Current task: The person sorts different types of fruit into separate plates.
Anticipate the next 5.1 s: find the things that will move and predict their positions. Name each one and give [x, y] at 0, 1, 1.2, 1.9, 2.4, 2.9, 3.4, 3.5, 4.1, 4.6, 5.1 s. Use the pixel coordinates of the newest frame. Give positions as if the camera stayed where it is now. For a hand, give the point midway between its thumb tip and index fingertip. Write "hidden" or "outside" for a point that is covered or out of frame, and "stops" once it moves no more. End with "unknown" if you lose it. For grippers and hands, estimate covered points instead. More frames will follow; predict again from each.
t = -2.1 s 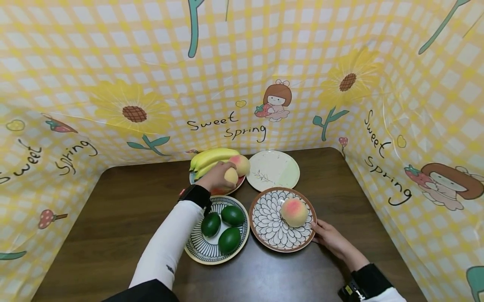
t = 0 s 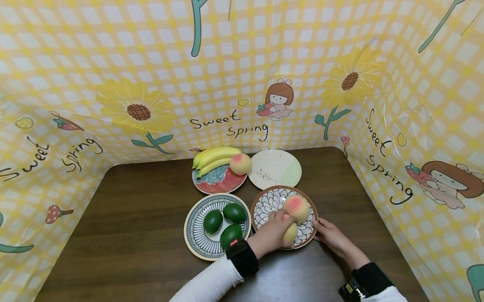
yellow-pink peach: [240, 164] [240, 164] [240, 164] [240, 164] [240, 164] [240, 167] [240, 171] [239, 171] [235, 172] [258, 179] [272, 199]
left hand: [288, 233] [286, 223] [280, 209] [235, 142] [237, 151] [239, 165] [238, 171] [238, 171] [234, 172] [256, 180] [270, 200]

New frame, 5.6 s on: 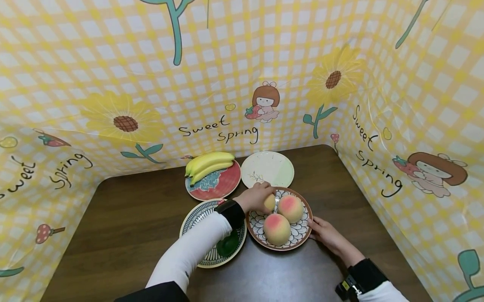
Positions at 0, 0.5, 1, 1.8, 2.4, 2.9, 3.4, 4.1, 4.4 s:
yellow banana: [207, 159] [207, 159] [207, 159] [207, 159] [207, 159] [207, 159] [209, 153] [212, 157] [216, 153]
left hand: [266, 204] [269, 203] [268, 205] [265, 205] [217, 162] [195, 159] [204, 161] [202, 162] [207, 157]
right hand: [298, 218] [298, 218] [298, 218] [298, 220] [300, 183] [284, 181] stops

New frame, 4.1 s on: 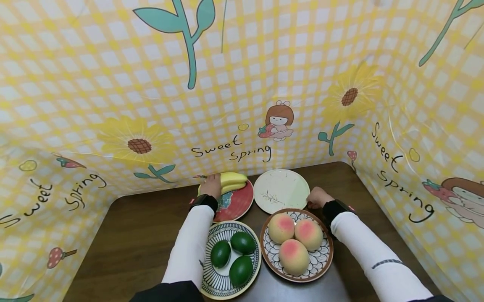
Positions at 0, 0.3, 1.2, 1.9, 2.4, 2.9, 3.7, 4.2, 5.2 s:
yellow banana: [225, 178] [230, 174] [281, 168] [285, 178] [286, 183] [290, 188] [290, 191] stops
left hand: [213, 179] [219, 174] [268, 173] [272, 185] [274, 189] [277, 193] [278, 192] [269, 173] [217, 185]

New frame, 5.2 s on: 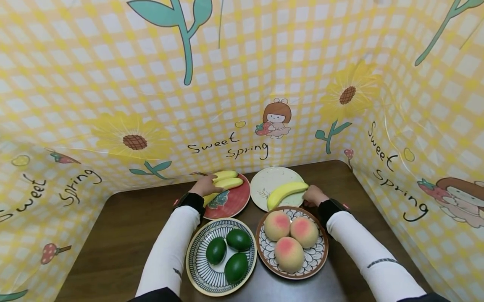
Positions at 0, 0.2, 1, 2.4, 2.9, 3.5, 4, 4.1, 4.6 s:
yellow banana: [220, 185] [221, 185] [224, 186] [258, 175] [276, 177] [280, 180] [280, 180] [280, 180] [276, 182]
left hand: [213, 183] [213, 185] [214, 192] [248, 181] [265, 180] [270, 177] [270, 178] [268, 178] [246, 168]

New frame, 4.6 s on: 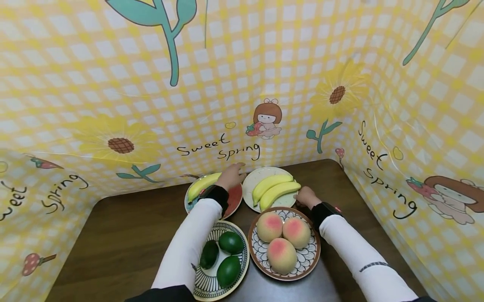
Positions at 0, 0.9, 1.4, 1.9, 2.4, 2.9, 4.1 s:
yellow banana: [203, 183] [211, 180] [211, 184] [212, 184] [227, 176] [253, 172] hidden
left hand: [238, 169] [205, 181] [200, 188] [201, 189] [217, 180] [241, 175] unknown

